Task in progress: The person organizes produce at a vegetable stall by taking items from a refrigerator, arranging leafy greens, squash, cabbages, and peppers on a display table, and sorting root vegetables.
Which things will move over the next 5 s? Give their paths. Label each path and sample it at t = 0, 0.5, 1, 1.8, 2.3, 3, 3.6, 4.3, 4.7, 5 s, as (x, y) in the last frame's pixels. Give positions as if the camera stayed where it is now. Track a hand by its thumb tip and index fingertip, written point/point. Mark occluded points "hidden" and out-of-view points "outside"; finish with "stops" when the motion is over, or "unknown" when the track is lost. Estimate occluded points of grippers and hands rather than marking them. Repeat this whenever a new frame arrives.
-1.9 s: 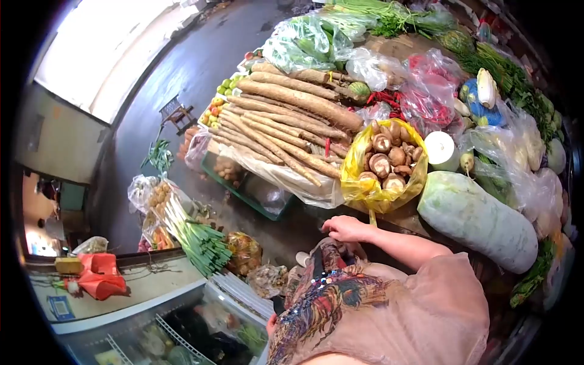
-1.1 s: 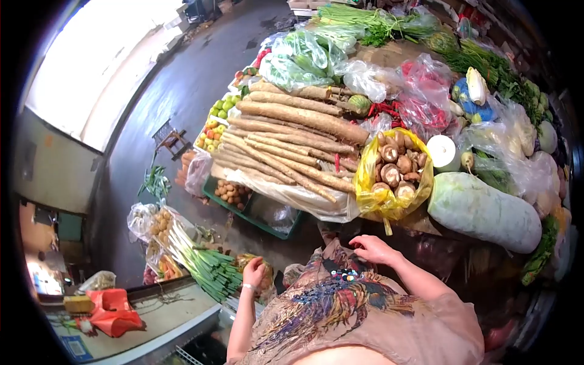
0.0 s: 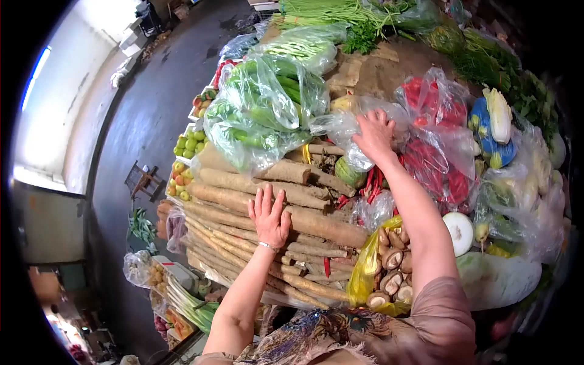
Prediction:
clear bag of potatoes: (358, 126) (378, 116) (386, 46) (372, 54) stops
clear bag of green zucchini: (290, 91) (290, 91) (290, 91) (289, 90) (288, 95) (321, 95) (327, 102) (330, 108) stops
single light green zucchini: hidden (311, 119) (311, 119) (311, 119) (311, 119) (345, 114) (359, 123) (364, 139) (372, 111) (347, 97)
right hand: (356, 138)/(359, 114) (399, 64)/(393, 69) (401, 18)/(401, 17) (289, 108)/(310, 76) (322, 93)/(324, 85) (360, 57)/(352, 55) (363, 70)/(356, 68) (384, 141)/(371, 126) (382, 127)/(378, 102) (352, 106)/(347, 87)

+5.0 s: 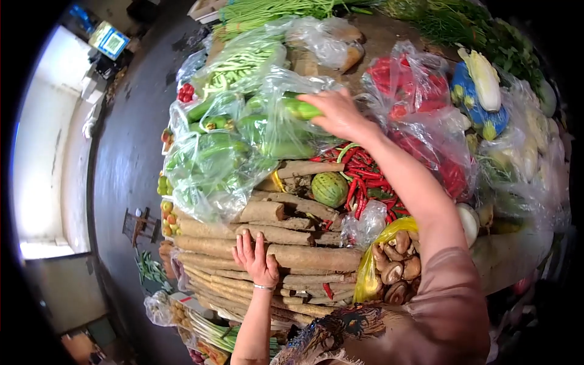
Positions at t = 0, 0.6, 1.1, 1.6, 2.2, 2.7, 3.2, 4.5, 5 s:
single light green zucchini: (303, 109) (290, 113) stops
clear bag of large red peppers: (409, 80) (409, 80) (401, 84) (419, 52) (405, 53) (405, 40) stops
clear bag of red chilies: (433, 151) (433, 151) (433, 151) (433, 151) (433, 151) (427, 153) (435, 127) (417, 80) (417, 80)
clear bag of red chilies: hidden hidden hidden hidden hidden hidden (428, 186) (457, 141) (411, 130)
right hand: (311, 121)/(300, 99) (363, 98)/(362, 85) (414, 78)/(414, 77) (448, 11)/(444, 11) (437, 50)/(450, 39) (424, 163)/(425, 147) (462, 89)/(456, 79) (485, 126)/(477, 113) (434, 137)/(433, 118)

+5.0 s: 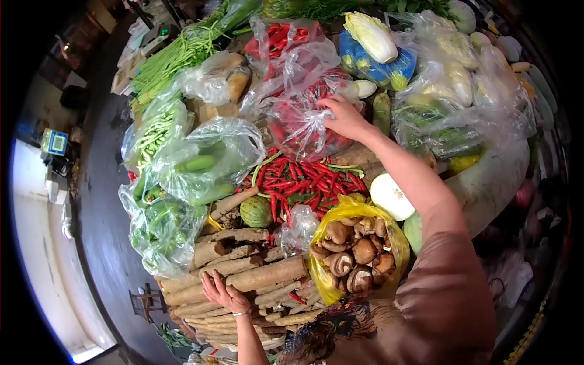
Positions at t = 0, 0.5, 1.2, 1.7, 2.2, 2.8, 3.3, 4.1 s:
large napa cabbage: (371, 36) (371, 36) (377, 40) (454, 35) (461, 90) stops
right hand: (326, 122)/(320, 104) (346, 86)/(351, 69) (381, 55)/(393, 49) (466, 65)/(475, 52) (491, 170)/(500, 151) (493, 211)/(504, 185) (492, 210)/(504, 188) (493, 206)/(504, 189)

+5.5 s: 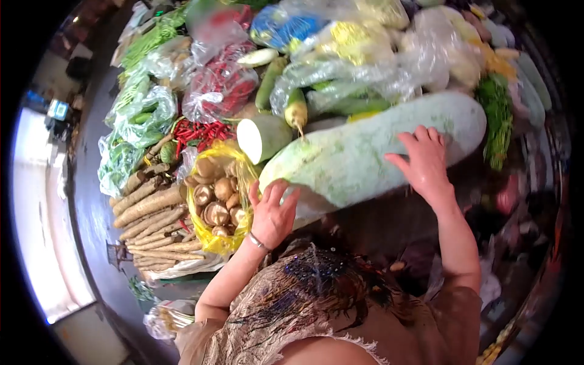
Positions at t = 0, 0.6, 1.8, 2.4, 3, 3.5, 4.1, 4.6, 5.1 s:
clear bag of green gourds: (342, 89) (338, 86) (323, 56) (312, 86) (290, 89) (290, 97) (274, 103) (288, 101) (289, 99)
green radish with pale root end: (296, 109) (296, 109) (260, 104) (241, 107) (244, 114) (244, 115) (241, 116) (239, 117) (232, 113)
bumpy green bitter melon: hidden hidden (252, 62) (255, 78) (256, 87) (255, 90) (255, 101) (181, 118) (189, 119)
left hand: (290, 205)/(298, 191) (297, 195)/(298, 187) (248, 119)/(246, 107) (271, 91)/(269, 80) (278, 119)/(273, 115) (277, 121)/(271, 119) (280, 112)/(273, 106) (271, 120)/(268, 105) (270, 119)/(266, 113)
right hand: (394, 157)/(401, 132) (379, 76)/(372, 68) outside (329, 50)/(320, 42) (275, 67)/(264, 50) (274, 87)/(269, 76) (288, 93)/(271, 85) (234, 85)/(213, 57) (370, 68)/(359, 53)

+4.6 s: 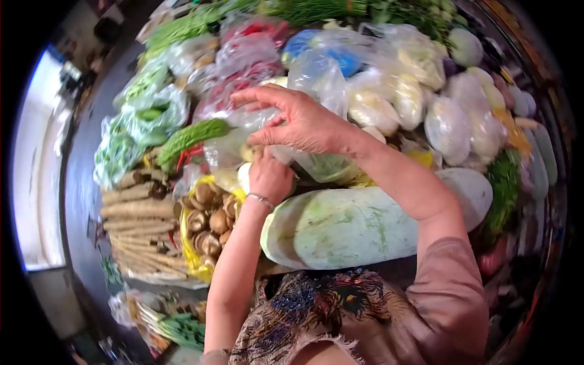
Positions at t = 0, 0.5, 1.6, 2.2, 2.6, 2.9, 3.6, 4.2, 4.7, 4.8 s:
large napa cabbage: (372, 108) (372, 108) (406, 116) (379, 91) (389, 92) stops
green radish with pale root end: (251, 151) (246, 145) (249, 145) (282, 158) stops
large clear bag of cauliflowers: (465, 123) (465, 123) (465, 123) (465, 123) (465, 123) (465, 123) (465, 123) (465, 123) (490, 131) (485, 129)
left hand: (286, 169)/(286, 151) (285, 167)/(282, 160) (293, 161)/(286, 157) (343, 187)/(343, 179) (354, 191)/(358, 176) (335, 222)/(341, 208) (324, 283)/(331, 273) (396, 263)/(404, 239) (409, 256)/(416, 228) (408, 256)/(415, 227)
right hand: (259, 140)/(240, 97) (400, 138)/(393, 117) (443, 146)/(434, 111) (403, 122)/(413, 86) (439, 121)/(448, 90) (483, 155)/(487, 143) (480, 172)/(481, 164) (482, 175)/(483, 166) (495, 129)/(492, 122) (482, 134)/(481, 122)

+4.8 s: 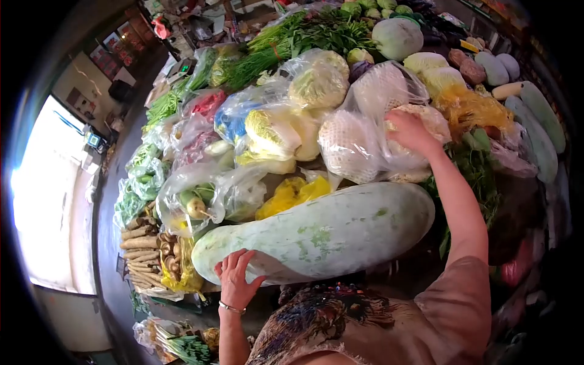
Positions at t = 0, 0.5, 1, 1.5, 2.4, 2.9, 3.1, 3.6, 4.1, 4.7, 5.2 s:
large clear bag of cauliflowers: (381, 126) (378, 125) (375, 125) (377, 120) (392, 105) (342, 116) (279, 38) (219, 76) stops
single cauliflower in clear bag: (318, 82) (318, 82) (318, 82) (318, 82) (318, 82) (318, 82) (318, 82) (312, 90) (306, 82) (320, 70) (256, 66)
left hand: (263, 280)/(254, 253) (261, 280)/(251, 253) (262, 280)/(253, 253) (258, 254)/(245, 236) (262, 260)/(251, 236) (260, 262)/(249, 237) (259, 261)/(249, 236) (261, 260)/(252, 234) (263, 258)/(255, 234) stops
right hand: (390, 131)/(390, 118) (397, 152)/(391, 132) (399, 167)/(394, 128) (395, 97)/(402, 76) (457, 7)/(451, 3) outside outside (291, 59)/(293, 58) (316, 111)/(304, 70) (333, 61)/(335, 62) (280, 84)/(282, 81)

